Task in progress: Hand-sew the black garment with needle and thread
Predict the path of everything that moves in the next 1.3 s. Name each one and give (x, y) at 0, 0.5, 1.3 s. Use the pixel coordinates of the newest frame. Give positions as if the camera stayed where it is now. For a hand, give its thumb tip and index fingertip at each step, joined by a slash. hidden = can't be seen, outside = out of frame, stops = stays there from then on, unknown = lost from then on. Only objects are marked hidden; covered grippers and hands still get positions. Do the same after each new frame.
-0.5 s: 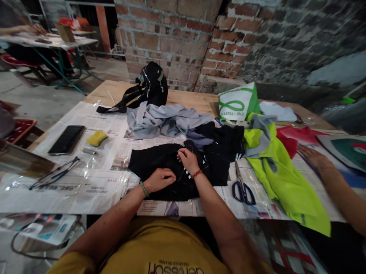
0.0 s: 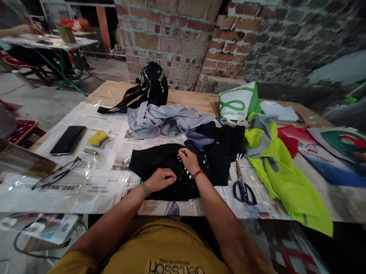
sewing needle with thread: (178, 153) (179, 153) (178, 185)
right hand: (180, 153)/(178, 152) (180, 152)/(178, 152) (181, 184)/(179, 184)

